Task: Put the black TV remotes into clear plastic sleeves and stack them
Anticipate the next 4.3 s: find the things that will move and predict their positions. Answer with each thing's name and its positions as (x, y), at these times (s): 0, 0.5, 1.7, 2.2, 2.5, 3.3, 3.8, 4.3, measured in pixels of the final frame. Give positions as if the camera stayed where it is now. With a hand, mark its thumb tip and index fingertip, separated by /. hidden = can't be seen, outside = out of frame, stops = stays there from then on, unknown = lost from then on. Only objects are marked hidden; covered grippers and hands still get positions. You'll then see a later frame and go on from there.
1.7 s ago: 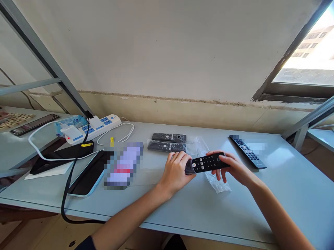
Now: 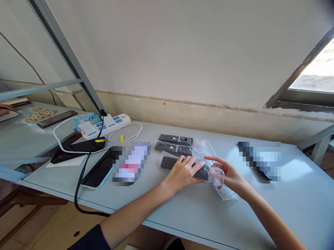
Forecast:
black TV remote: (185, 167) (179, 166) (168, 159) (169, 152) stops
black TV remote: (254, 161) (254, 161) (257, 158) (256, 160) (250, 160) (251, 161) (247, 158) (244, 154)
clear plastic sleeve: (190, 169) (187, 168) (173, 157) (176, 153) stops
clear plastic sleeve: (219, 174) (219, 174) (219, 174) (219, 174) (219, 174) (248, 192) (195, 126) (181, 159)
left hand: (207, 182)/(203, 162) (201, 180)/(201, 164) (188, 157)/(188, 146) (190, 157)/(187, 143) (189, 154)/(186, 141) (231, 182)/(231, 181) (194, 142)/(192, 141) (187, 159)/(193, 161)
right hand: (205, 172)/(200, 161) (205, 172)/(202, 160) (252, 159)/(250, 152) (254, 159)/(247, 154) (246, 157)/(246, 153) (242, 157)/(246, 153) (239, 159)/(245, 152) (241, 158)/(247, 149)

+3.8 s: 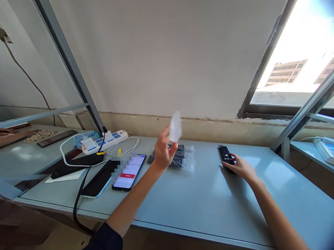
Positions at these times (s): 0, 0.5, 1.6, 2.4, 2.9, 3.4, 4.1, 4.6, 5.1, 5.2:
black TV remote: (227, 158) (225, 156) (198, 143) (198, 148) (205, 141) (213, 155) (197, 160) (181, 171) (192, 158) (195, 156)
clear plastic sleeve: (175, 130) (173, 165) (178, 164) (176, 165) (176, 162) (176, 163) (169, 172) (167, 172) (180, 163) (184, 160)
left hand: (176, 142)/(175, 142) (178, 165)/(184, 166) (178, 159)/(180, 163) (177, 164)/(182, 162) (180, 161)/(181, 150) (183, 163)/(184, 154) (186, 172)/(183, 167) (191, 176)/(187, 167) (188, 172)/(185, 155) (183, 166)/(183, 154)
right hand: (222, 161)/(227, 155) (224, 160)/(229, 153) (208, 146)/(198, 150) (205, 152)/(198, 149) (209, 147)/(211, 143) (226, 144)/(225, 146) (208, 149)/(204, 157) (188, 166)/(179, 162) (201, 149)/(194, 152) (206, 144)/(198, 150)

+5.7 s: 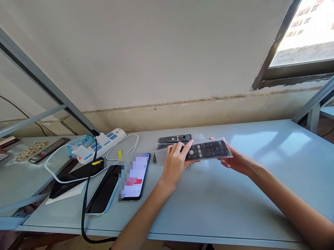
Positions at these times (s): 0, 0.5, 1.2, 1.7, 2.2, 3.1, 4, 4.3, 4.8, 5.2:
black TV remote: (201, 151) (184, 162) (179, 165) (178, 169) (171, 168) (182, 163) stops
clear plastic sleeve: (194, 152) (196, 162) (190, 166) (188, 169) (181, 169) (191, 163) stops
left hand: (197, 158)/(193, 141) (208, 171)/(203, 150) (197, 173)/(196, 156) (192, 175)/(194, 162) (195, 172)/(190, 152) (202, 153)/(191, 139) (193, 154)/(183, 142) (191, 151)/(184, 141) (182, 146)/(177, 138) (184, 144)/(180, 137)
right hand: (219, 143)/(207, 143) (207, 160)/(202, 154) (199, 163)/(197, 162) (214, 153)/(205, 151) (219, 149)/(213, 149) (218, 148)/(214, 142) (218, 152)/(215, 144) (218, 152)/(216, 143) (217, 150)/(217, 142) (218, 148)/(217, 141)

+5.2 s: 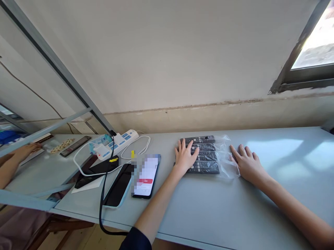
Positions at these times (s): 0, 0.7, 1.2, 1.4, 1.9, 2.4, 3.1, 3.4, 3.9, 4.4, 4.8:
black TV remote: (200, 157) (200, 157) (200, 157) (200, 157) (200, 157) (200, 157) (200, 157) (200, 157) (200, 157) (200, 157) (191, 158)
black TV remote: (197, 167) (197, 167) (197, 167) (197, 167) (197, 167) (197, 167) (197, 167) (197, 167) (197, 167) (199, 170) (202, 182)
clear plastic sleeve: (206, 168) (206, 168) (206, 168) (206, 168) (206, 168) (206, 168) (206, 168) (206, 168) (206, 168) (209, 172) (213, 183)
black TV remote in clear sleeve: (197, 140) (197, 140) (197, 140) (197, 140) (197, 140) (197, 140) (197, 140) (197, 140) (197, 140) (197, 140) (187, 141)
left hand: (194, 148)/(190, 141) (171, 150)/(175, 145) (171, 150)/(175, 145) (171, 151)/(175, 144) (173, 152)/(178, 144) (188, 166)/(176, 163) (182, 152)/(177, 158) (174, 153)/(173, 154) (171, 151)/(176, 148) (217, 178)/(214, 167) (225, 193)/(220, 180)
right hand: (230, 155)/(229, 147) (230, 154)/(231, 144) (230, 154)/(232, 145) (230, 154)/(231, 145) (229, 154)/(231, 144) (229, 154)/(231, 144) (233, 154)/(230, 145) (236, 153)/(229, 147) (237, 154)/(230, 147) (225, 150)/(218, 140) (191, 162)/(187, 143)

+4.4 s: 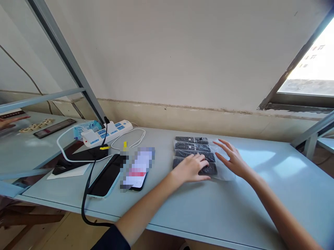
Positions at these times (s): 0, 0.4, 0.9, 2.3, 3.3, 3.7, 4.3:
black TV remote: (195, 154) (190, 155) (205, 159) (234, 164) stops
black TV remote: (195, 167) (196, 177) (195, 177) (194, 158) (219, 145) (207, 146) (189, 146)
clear plastic sleeve: (204, 156) (196, 155) (212, 161) (242, 174) stops
clear plastic sleeve: (204, 169) (205, 179) (205, 179) (200, 157) (203, 150) (230, 170) (209, 178)
black TV remote in clear sleeve: (192, 147) (189, 146) (203, 150) (240, 160) stops
black TV remote in clear sleeve: (192, 140) (191, 139) (207, 144) (248, 156) stops
left hand: (208, 176)/(206, 166) (213, 190)/(210, 178) (208, 188)/(204, 174) (205, 164)/(203, 149) (195, 157)/(195, 148) (210, 168)/(203, 165) (206, 175)/(197, 171)
right hand: (217, 152)/(212, 143) (185, 160)/(182, 141) (190, 155)/(192, 140) (220, 153)/(213, 160) (239, 138)/(236, 143) unknown

